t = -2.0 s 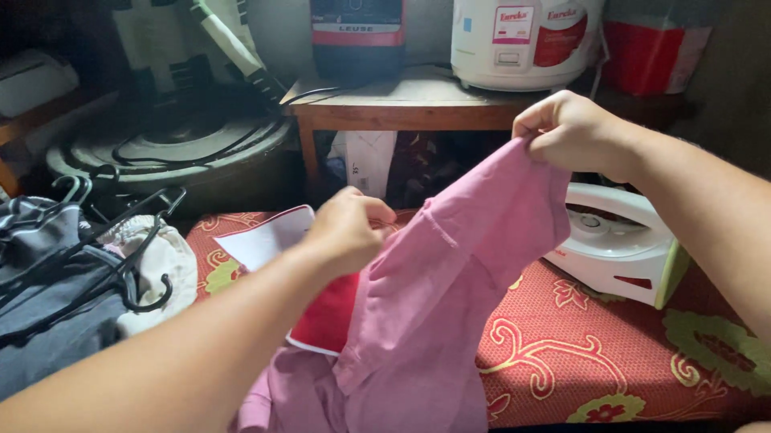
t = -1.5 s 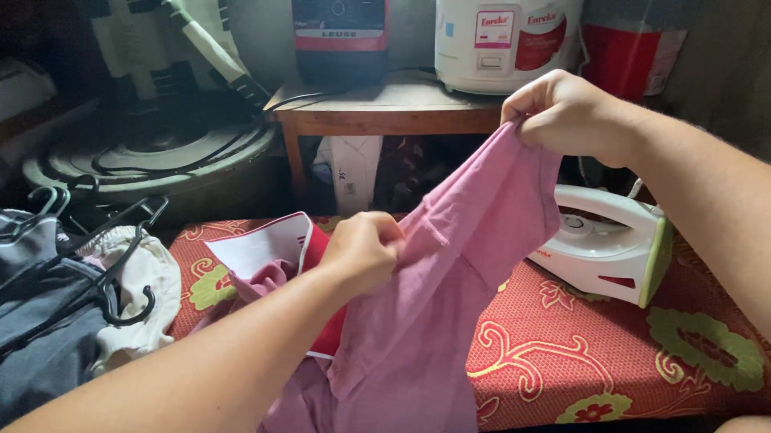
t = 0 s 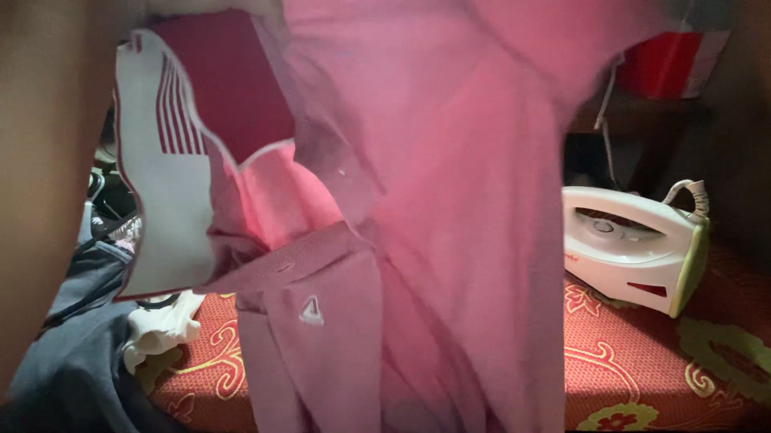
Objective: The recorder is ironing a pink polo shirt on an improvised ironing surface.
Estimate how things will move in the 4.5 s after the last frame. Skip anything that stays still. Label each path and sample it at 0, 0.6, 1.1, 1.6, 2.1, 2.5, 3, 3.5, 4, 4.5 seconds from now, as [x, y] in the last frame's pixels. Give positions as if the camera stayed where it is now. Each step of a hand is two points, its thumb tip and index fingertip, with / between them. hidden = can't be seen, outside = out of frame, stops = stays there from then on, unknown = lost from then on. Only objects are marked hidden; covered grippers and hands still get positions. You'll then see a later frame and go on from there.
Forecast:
pink polo shirt: [410, 216] [381, 332] [388, 335] [388, 285] [416, 261] [370, 244] [390, 302] [398, 302] [405, 300] [404, 298]
white clothes iron: [626, 250] [626, 250] [626, 250] [626, 250] [626, 250] [626, 250] [593, 250] [529, 168] [557, 156] [579, 168]
left hand: [272, 15]/[266, 5] [363, 233]/[366, 221] [398, 285]/[409, 278] [338, 130]/[344, 126] [266, 219]/[263, 222] [232, 97]/[216, 69] [324, 240]/[330, 228] [374, 219]/[379, 202] [394, 230]/[395, 202] [392, 234]/[384, 205]
right hand: [578, 55]/[569, 47] [429, 220]/[423, 215] [436, 230]/[430, 226] [479, 256]/[462, 254] [543, 152]/[510, 155] [510, 171]/[491, 163] [591, 218]/[583, 195] [549, 175]/[559, 147] [581, 174]/[597, 147] [595, 193]/[616, 162]

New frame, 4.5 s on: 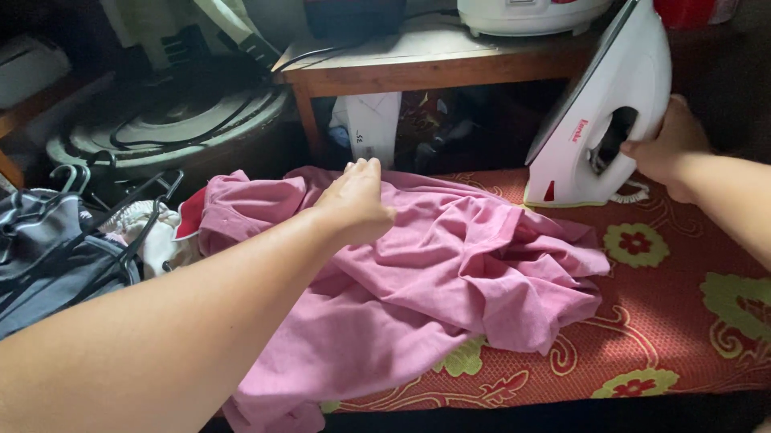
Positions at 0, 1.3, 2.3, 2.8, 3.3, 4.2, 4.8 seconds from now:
pink polo shirt: [398, 277] [422, 282] [441, 321] [441, 323] [451, 295] [448, 206] [460, 261]
white clothes iron: [602, 118] [616, 108] stops
left hand: [382, 207]/[373, 174] [418, 312]/[420, 331] [281, 292]/[273, 289] [294, 281]/[304, 261] [261, 213]/[257, 212] outside [200, 213]/[197, 198]
right hand: [621, 147]/[649, 107] [605, 168]/[601, 164] [604, 266]/[617, 279] [599, 244]/[602, 248] [686, 87]/[690, 73] outside outside

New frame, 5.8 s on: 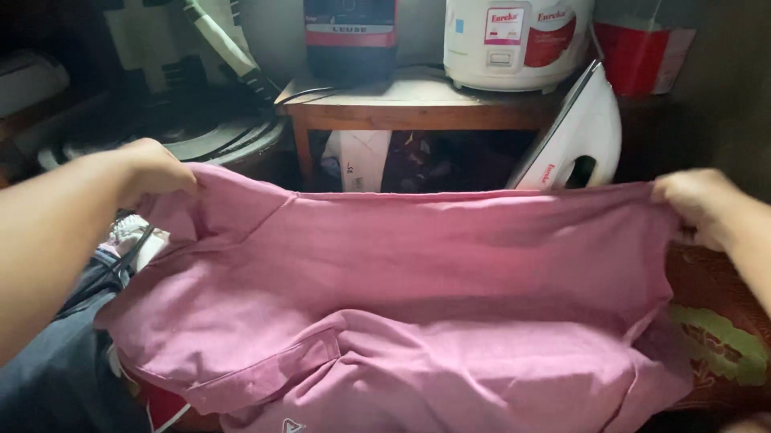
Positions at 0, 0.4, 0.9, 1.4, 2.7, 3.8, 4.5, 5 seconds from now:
pink polo shirt: [410, 313] [410, 326] [423, 327] [409, 329] [405, 328] [405, 328] [413, 327] [393, 326]
bunch of black hangers: [127, 250] [127, 250] [127, 250] [127, 250] [125, 250] [3, 276] [189, 199] [189, 199]
left hand: [194, 195]/[183, 188] [221, 198]/[219, 200] [271, 249]/[267, 256] [216, 298]/[215, 288] [157, 283]/[138, 259] [6, 316]/outside [264, 304]/[244, 295] [104, 325]/[85, 322]
right hand: [653, 191]/[643, 188] [619, 217]/[624, 220] [571, 247]/[585, 227] [480, 308]/[478, 309] [484, 313]/[478, 311] [376, 258]/[376, 258] [366, 243]/[361, 227] [439, 264]/[433, 254]

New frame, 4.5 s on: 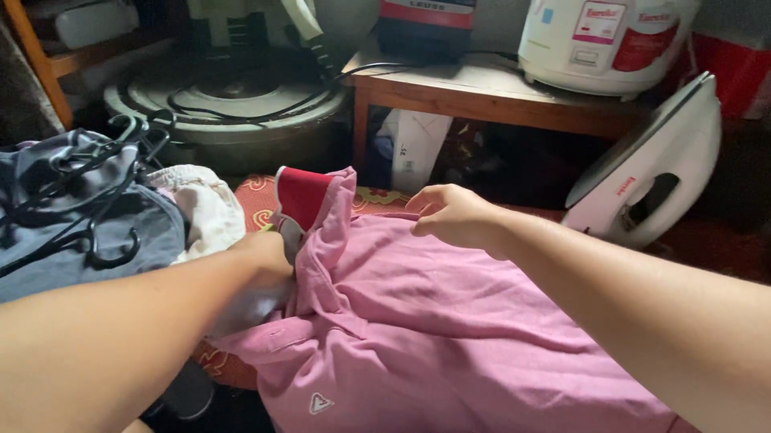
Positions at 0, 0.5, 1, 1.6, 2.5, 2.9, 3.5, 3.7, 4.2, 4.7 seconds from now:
pink polo shirt: [440, 325] [419, 320] [429, 327] [451, 327] [446, 327] [449, 325] [444, 325] [445, 328] [446, 296] [449, 314]
white clothes iron: [651, 168] [651, 168] [651, 168] [651, 168] [698, 183] [724, 189] [718, 196] stops
left hand: [295, 272]/[276, 259] [143, 261]/[126, 255] [309, 177]/[319, 172] [331, 236]/[277, 170] [326, 230]/[308, 183] [331, 227]/[305, 217] [309, 208]/[291, 199] [317, 197]/[315, 204] [288, 151]/[269, 138] [359, 199]/[358, 160]
right hand: [415, 232]/[410, 213] [483, 268]/[476, 256] [507, 302]/[497, 263] [621, 298]/[620, 277] [702, 215]/[715, 220] [726, 215]/[756, 226] [642, 263]/[661, 259] [583, 245]/[590, 230] [597, 191]/[595, 194] [561, 238]/[583, 213]

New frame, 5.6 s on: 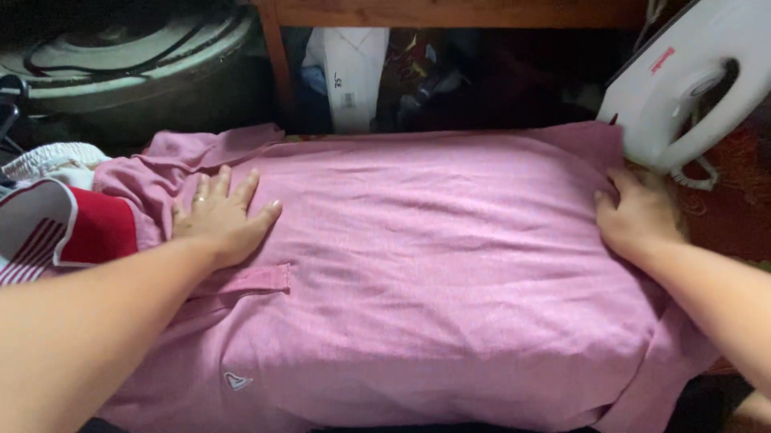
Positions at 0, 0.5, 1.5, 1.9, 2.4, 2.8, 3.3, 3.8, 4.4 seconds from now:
pink polo shirt: [398, 271] [391, 262] [386, 266] [388, 269] [384, 270] [385, 270] [377, 272] [374, 268] [387, 270]
left hand: [281, 207]/[255, 170] [260, 233]/[250, 212] [244, 253]/[242, 227] [249, 260]/[249, 233] [249, 260]/[247, 229] [228, 335]/[226, 266] [215, 386]/[220, 331] [200, 360]/[208, 346] [197, 354]/[205, 349]
right hand: [598, 193]/[612, 167] [628, 266]/[647, 262] [659, 318]/[661, 312] [717, 320]/[675, 298] [711, 313]/[669, 297] [702, 328]/[679, 308] [612, 254]/[622, 224] [452, 312]/[456, 296] [471, 313]/[476, 312]

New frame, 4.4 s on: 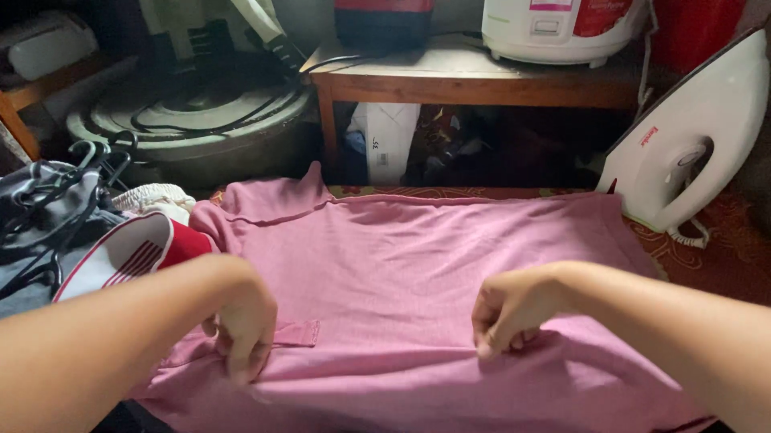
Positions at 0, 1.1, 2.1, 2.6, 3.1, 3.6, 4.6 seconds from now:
pink polo shirt: [410, 313] [424, 309] [438, 309] [427, 309] [407, 313] stops
white clothes iron: [681, 138] [681, 138] [681, 138] [681, 138] [657, 175] [549, 155] [341, 236]
left hand: [234, 380]/[241, 376] [373, 201]/[375, 184] [471, 235]/[467, 203] [416, 234]/[401, 199] [313, 225]/[295, 194] [303, 237]/[293, 219] [211, 246]/[217, 222]
right hand: [488, 358]/[494, 359] [539, 198]/[526, 183] [546, 221]/[577, 199] [636, 223]/[656, 217] [650, 165]/[666, 159] [564, 123]/[578, 119] [305, 222]/[341, 204]

